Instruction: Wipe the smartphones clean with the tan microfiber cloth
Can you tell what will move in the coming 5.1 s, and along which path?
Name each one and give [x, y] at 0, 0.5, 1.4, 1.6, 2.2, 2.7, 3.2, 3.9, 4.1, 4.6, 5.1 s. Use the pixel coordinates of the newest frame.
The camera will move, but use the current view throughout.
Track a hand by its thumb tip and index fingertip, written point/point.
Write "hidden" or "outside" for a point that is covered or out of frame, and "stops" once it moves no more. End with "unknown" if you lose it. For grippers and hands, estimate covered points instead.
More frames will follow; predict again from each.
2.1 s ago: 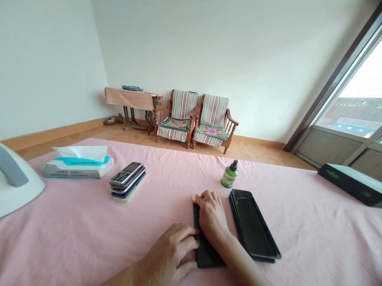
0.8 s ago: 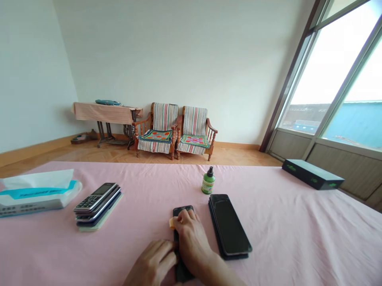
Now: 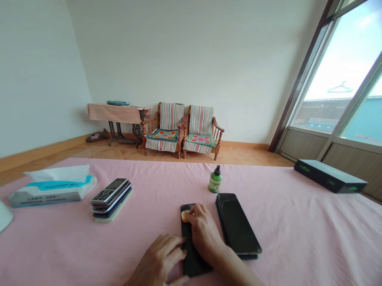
tan microfiber cloth: [186, 216] [185, 225] [185, 224] [187, 217] [191, 219] [192, 211] [194, 208] [190, 214] [186, 213] [185, 223] [183, 223]
left hand: [178, 277]/[187, 258] outside/[190, 264] outside/[189, 260] [180, 285]/[190, 261] [181, 283]/[190, 261] [181, 281]/[190, 259] [181, 281]/[189, 260] [180, 284]/[189, 259] [181, 285]/[190, 260] [187, 284]/[187, 233] outside/[187, 230]
right hand: [193, 220]/[184, 224] [195, 225]/[184, 231] [198, 229]/[186, 232] [198, 225]/[187, 228] [200, 221]/[189, 224] [203, 219]/[191, 218] [203, 215]/[192, 215] [200, 221]/[188, 220] [196, 221]/[185, 221] [195, 229]/[184, 233] [192, 231]/[181, 233]

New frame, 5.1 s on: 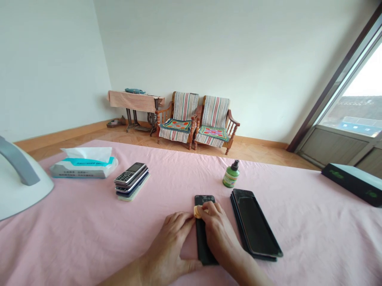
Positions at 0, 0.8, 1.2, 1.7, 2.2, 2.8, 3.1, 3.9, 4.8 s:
tan microfiber cloth: [198, 211] [200, 235] [203, 235] [207, 216] [208, 226] [211, 209] [208, 196] [215, 254] [204, 211]
right hand: [206, 221]/[196, 221] [213, 243]/[199, 242] [215, 241]/[201, 239] [216, 221]/[206, 224] [217, 231]/[207, 234] [219, 213]/[210, 218] [215, 199]/[208, 204] [226, 262]/[211, 255] [214, 219]/[201, 217]

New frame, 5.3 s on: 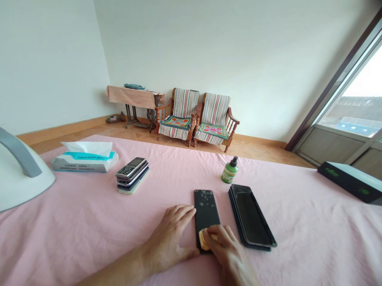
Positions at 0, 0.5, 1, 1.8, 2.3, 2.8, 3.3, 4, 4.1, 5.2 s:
tan microfiber cloth: [204, 238] [196, 204] [205, 246] [207, 253] [201, 241] [197, 190] [201, 247] [209, 211] [212, 228] [219, 225]
left hand: [200, 257]/[199, 211] [197, 254]/[195, 201] [201, 257]/[201, 213] [200, 266]/[202, 214] [197, 269]/[202, 213] [200, 262]/[197, 208] [198, 258]/[197, 209] [199, 260]/[202, 217] [199, 259]/[202, 217] [197, 255]/[206, 222]
right hand: [213, 243]/[200, 235] [204, 210]/[193, 211] [212, 256]/[201, 242] [210, 259]/[200, 256] [209, 246]/[199, 245] [205, 195]/[195, 194] [205, 258]/[196, 250] [215, 215]/[206, 215] [220, 236]/[207, 229] [215, 222]/[212, 231]

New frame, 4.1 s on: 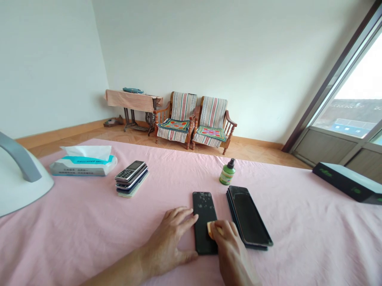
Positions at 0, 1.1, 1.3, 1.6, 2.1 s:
tan microfiber cloth: [211, 229] [217, 226] [202, 225] [215, 196] [196, 202]
black smartphone: [205, 221] [202, 221] [194, 215] [192, 211] [192, 211]
left hand: [197, 260]/[200, 218] [196, 256]/[204, 224] [188, 245]/[200, 226] [184, 229]/[196, 222] [184, 227]/[194, 223]
right hand: [218, 237]/[206, 231] [213, 223]/[210, 232] [201, 222]/[195, 227] [216, 196]/[210, 202] [206, 210]/[193, 200]

